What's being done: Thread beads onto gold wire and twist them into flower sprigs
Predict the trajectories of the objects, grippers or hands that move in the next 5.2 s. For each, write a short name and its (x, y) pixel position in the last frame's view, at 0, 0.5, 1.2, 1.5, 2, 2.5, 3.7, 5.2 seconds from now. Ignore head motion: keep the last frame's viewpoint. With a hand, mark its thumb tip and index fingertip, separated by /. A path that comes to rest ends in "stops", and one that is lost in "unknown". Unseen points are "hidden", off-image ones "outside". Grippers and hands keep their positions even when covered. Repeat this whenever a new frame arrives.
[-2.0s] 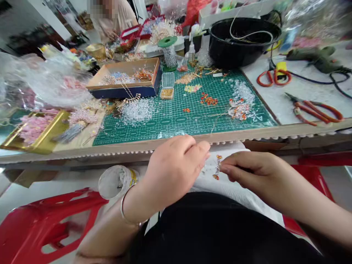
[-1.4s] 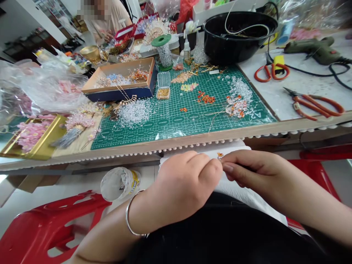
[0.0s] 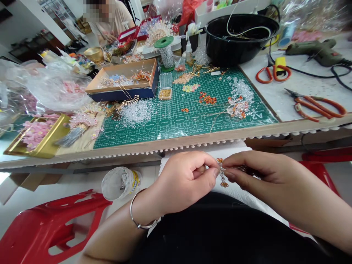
orange and clear beaded flower sprig: (222, 172) (221, 180) (218, 176) (215, 176) (219, 155) (222, 166) (223, 152) (227, 170)
left hand: (217, 172)/(218, 180) (236, 191)/(216, 174) (213, 167)/(212, 166) (216, 158)/(210, 161) (224, 167)/(218, 171) (209, 171)/(221, 172) (238, 180)/(236, 188) (236, 169)/(219, 173)
right hand: (222, 171)/(220, 178) (225, 176)/(225, 185) (221, 173)/(226, 183) (215, 173)/(222, 181) (220, 162)/(225, 167) (223, 162)/(226, 169) (232, 155)/(227, 157) (233, 174)/(230, 173)

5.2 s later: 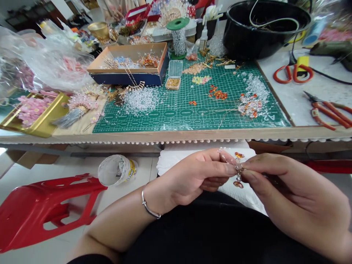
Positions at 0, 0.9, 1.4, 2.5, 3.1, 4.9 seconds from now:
orange and clear beaded flower sprig: (238, 169) (233, 159) (240, 191) (246, 185) (243, 183) (241, 165)
left hand: (253, 169)/(229, 171) (243, 185)/(234, 193) (236, 162)/(235, 168) (252, 217)/(248, 219) (261, 184)/(241, 180) (237, 168)/(240, 174)
right hand: (242, 174)/(240, 173) (244, 171)/(241, 176) (250, 191)/(247, 200) (261, 179)/(253, 192) (263, 182)/(241, 181) unknown

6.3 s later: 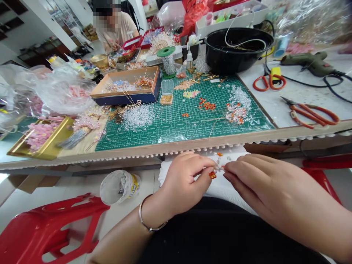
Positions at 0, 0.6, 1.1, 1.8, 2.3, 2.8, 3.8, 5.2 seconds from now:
orange and clear beaded flower sprig: (218, 167) (222, 174) (223, 171) (220, 121) (219, 95) (217, 106) stops
left hand: (213, 169)/(218, 177) (212, 176)/(221, 184) (210, 171)/(213, 180) (217, 150)/(219, 155) (214, 101)/(211, 108) (210, 109)/(209, 114) (211, 106)/(213, 111) (207, 108)/(210, 110)
right hand: (231, 174)/(227, 179) (222, 166)/(213, 163) (216, 169)/(219, 169) (232, 147)/(233, 153) unknown

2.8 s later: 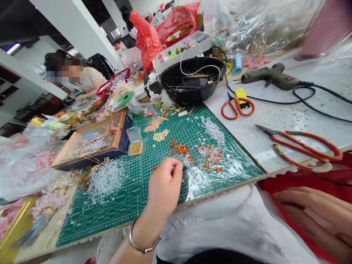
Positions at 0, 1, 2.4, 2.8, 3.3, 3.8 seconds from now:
orange and clear beaded flower sprig: (187, 158) (186, 166) (186, 167) (187, 167) (184, 159) (179, 156)
left hand: (179, 165)/(181, 170) (174, 170)/(179, 175) (172, 173)/(175, 173) (172, 174)/(177, 175) (171, 165)/(175, 170) (166, 167)/(170, 171)
right hand: (286, 209)/(269, 201) (222, 195)/(213, 185) unknown

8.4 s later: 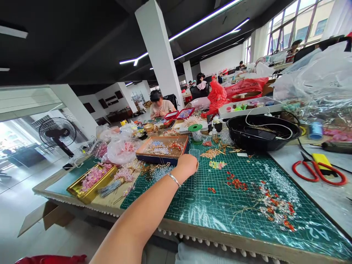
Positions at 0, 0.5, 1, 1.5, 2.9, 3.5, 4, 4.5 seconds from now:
left hand: (197, 169)/(195, 164) (196, 165)/(194, 161) (203, 167)/(203, 169) outside outside outside (242, 226)/(236, 233) (261, 222)/(256, 229)

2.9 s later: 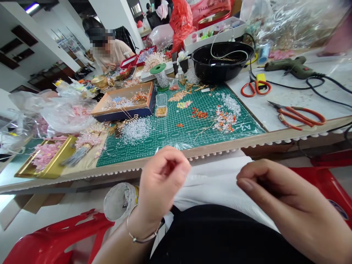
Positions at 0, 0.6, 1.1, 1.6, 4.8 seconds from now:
length of thin gold wire: hidden (229, 171) (211, 173) (212, 170) (266, 152)
left hand: (189, 164)/(188, 170) (204, 156)/(205, 164) (197, 132)/(192, 138) (212, 126)/(208, 131) (264, 172)/(256, 178)
right hand: (238, 181)/(241, 192) (249, 184)/(245, 186) unknown

